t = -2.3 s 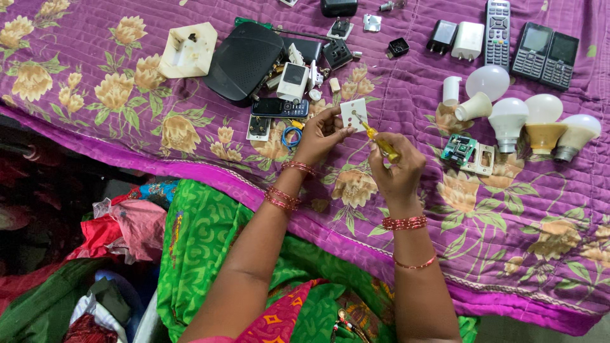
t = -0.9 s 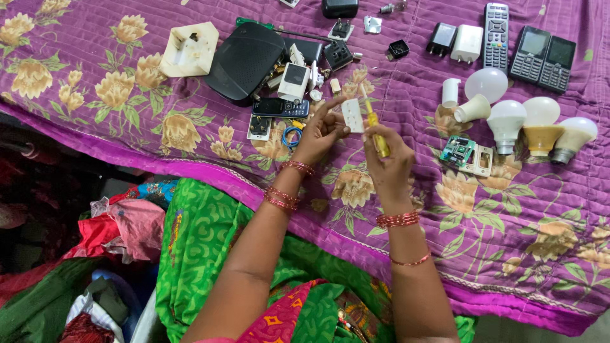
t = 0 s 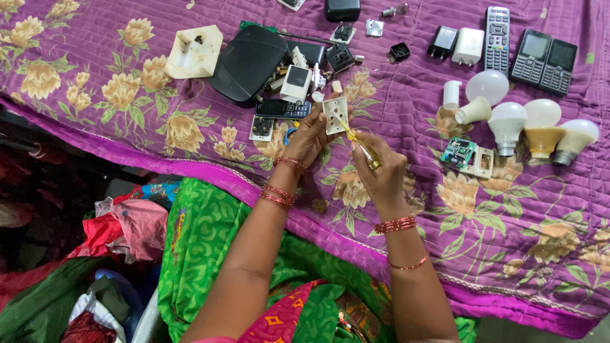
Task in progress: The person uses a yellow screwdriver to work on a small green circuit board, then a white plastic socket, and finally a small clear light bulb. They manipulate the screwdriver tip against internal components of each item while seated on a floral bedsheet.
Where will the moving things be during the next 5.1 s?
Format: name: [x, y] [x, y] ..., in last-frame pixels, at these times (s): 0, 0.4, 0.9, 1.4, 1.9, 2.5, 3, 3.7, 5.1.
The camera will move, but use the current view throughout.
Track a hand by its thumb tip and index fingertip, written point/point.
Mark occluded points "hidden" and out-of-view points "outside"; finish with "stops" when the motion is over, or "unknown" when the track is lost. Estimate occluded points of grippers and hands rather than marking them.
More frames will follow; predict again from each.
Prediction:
white plastic socket plate: [335, 115] [337, 117] [340, 119] [340, 119] [340, 119] [342, 121] [328, 111] [315, 107] [341, 120]
yellow screwdriver: [356, 142] [354, 145] [355, 144] [351, 146] [347, 149] [344, 145] [361, 132] [375, 153] [348, 150]
left hand: [323, 115]/[337, 97] [319, 113]/[340, 98] [326, 115]/[343, 98] [327, 116]/[343, 97] [326, 116]/[345, 98] [328, 117]/[345, 102] [313, 113]/[327, 94] [296, 104]/[320, 93] [330, 118]/[343, 102]
right hand: [355, 146]/[359, 133] [356, 145]/[356, 137] [353, 145]/[354, 135] [351, 147]/[352, 139] [348, 151]/[350, 143] [342, 149]/[345, 142] [360, 144]/[363, 130] [371, 153]/[376, 150] [349, 155]/[353, 146]

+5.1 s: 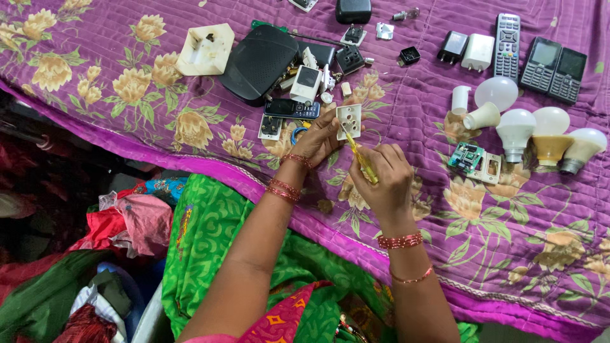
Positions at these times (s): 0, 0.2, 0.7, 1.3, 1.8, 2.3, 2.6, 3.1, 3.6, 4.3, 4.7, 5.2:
white plastic socket plate: [349, 122] [349, 123] [349, 123] [350, 125] [348, 120] [351, 124] [352, 124] [337, 113] [325, 108] [331, 109] [345, 117] [346, 119]
yellow screwdriver: [356, 152] [358, 149] [359, 153] [363, 149] [355, 152] [354, 148] [353, 149] [355, 143] [396, 154] [396, 164] [386, 141] [379, 139]
left hand: [339, 119]/[352, 104] [339, 123]/[353, 105] [336, 121]/[354, 109] [335, 122]/[356, 107] [331, 115]/[351, 102] [337, 120]/[352, 109] [336, 120]/[354, 108] [321, 113]/[336, 94] [307, 106]/[330, 89] [314, 106]/[337, 94] [329, 110]/[348, 102] [333, 111]/[351, 105]
right hand: [357, 156]/[362, 147] [358, 154]/[362, 145] [359, 156]/[363, 147] [360, 153]/[366, 144] [354, 157]/[358, 149] [352, 153]/[358, 144] [352, 155]/[356, 149] [351, 150]/[353, 140] [399, 153]/[397, 151] [387, 167]/[387, 159] [382, 145]/[386, 132] [380, 148]/[381, 133]

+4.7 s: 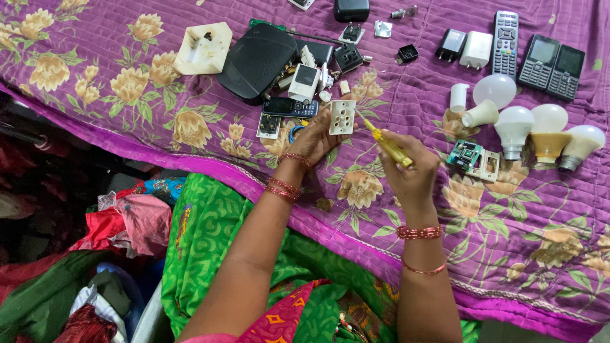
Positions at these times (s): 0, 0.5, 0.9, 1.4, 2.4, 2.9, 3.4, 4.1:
yellow screwdriver: [383, 141] [376, 139] [375, 149] [374, 148] [349, 149] stops
right hand: [379, 145]/[384, 133] [377, 149]/[378, 134] [378, 154]/[375, 143] [374, 155]/[373, 144] [353, 160]/[348, 151] [351, 171]/[344, 161] [351, 168]/[342, 154] [353, 170]/[344, 156]

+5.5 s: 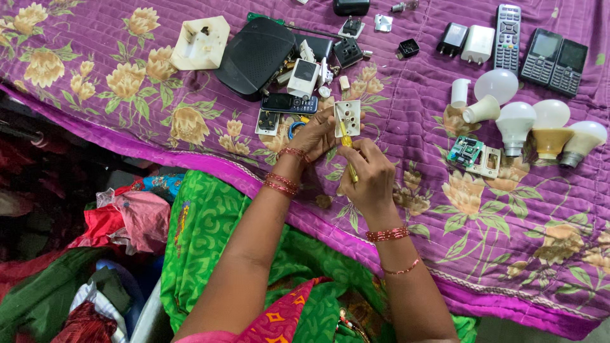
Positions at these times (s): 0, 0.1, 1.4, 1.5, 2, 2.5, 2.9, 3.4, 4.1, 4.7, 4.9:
white plastic socket plate: [348, 118] [347, 119] [329, 116] [330, 116] [328, 116] [334, 114] [335, 114] [336, 114] stops
yellow screwdriver: [347, 145] [346, 145] [381, 127] [377, 126] [362, 132] [356, 152] [345, 152] [341, 155] [341, 154] [341, 149] [343, 154]
left hand: [332, 118]/[354, 103] [330, 119]/[353, 102] [315, 110]/[342, 104] [316, 111]/[342, 104] [313, 110]/[342, 104] [320, 115]/[338, 97] stops
right hand: [351, 163]/[343, 152] [350, 162]/[342, 152] [380, 135]/[379, 127] [377, 136]/[375, 127] [364, 148]/[356, 138] [356, 155]/[359, 143] [344, 162]/[345, 151] stops

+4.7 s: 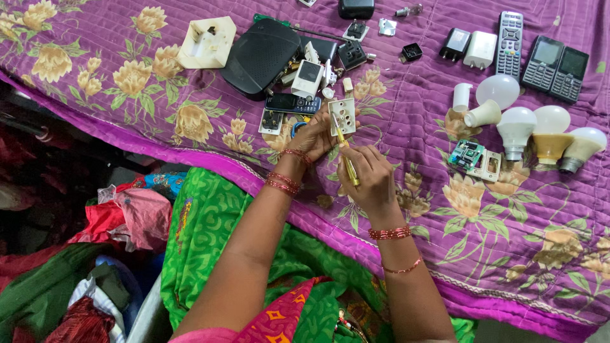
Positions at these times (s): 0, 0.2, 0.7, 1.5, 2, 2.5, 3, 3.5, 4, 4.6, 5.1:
yellow screwdriver: [344, 149] [345, 154] [345, 151] [345, 152] [345, 149] [345, 152] [344, 147] [344, 146] [343, 147] [386, 132] [391, 131]
right hand: [341, 161]/[344, 148] [342, 163]/[344, 152] [343, 162]/[345, 150] [342, 163]/[344, 150] [342, 161]/[345, 149] [342, 161]/[344, 151] [340, 160]/[344, 148] [340, 158]/[343, 146] [337, 159]/[339, 145] [399, 133]/[390, 127] [399, 134]/[394, 127]

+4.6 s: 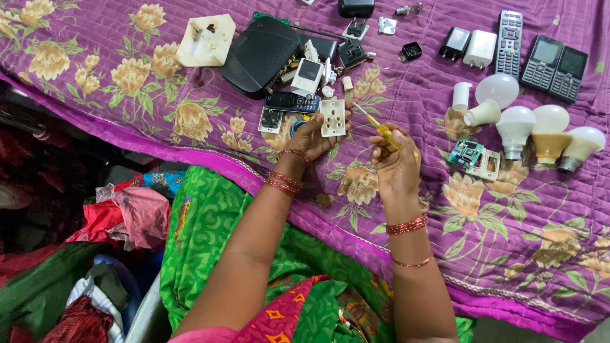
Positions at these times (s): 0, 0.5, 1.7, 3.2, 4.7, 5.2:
yellow screwdriver: [385, 132] [390, 132] [367, 151] [354, 153] [354, 154] [361, 149]
right hand: [398, 133]/[389, 127] [398, 135]/[393, 127] [367, 152]/[368, 144] [352, 158]/[354, 145] [355, 154]/[356, 147] [360, 150]/[363, 143]

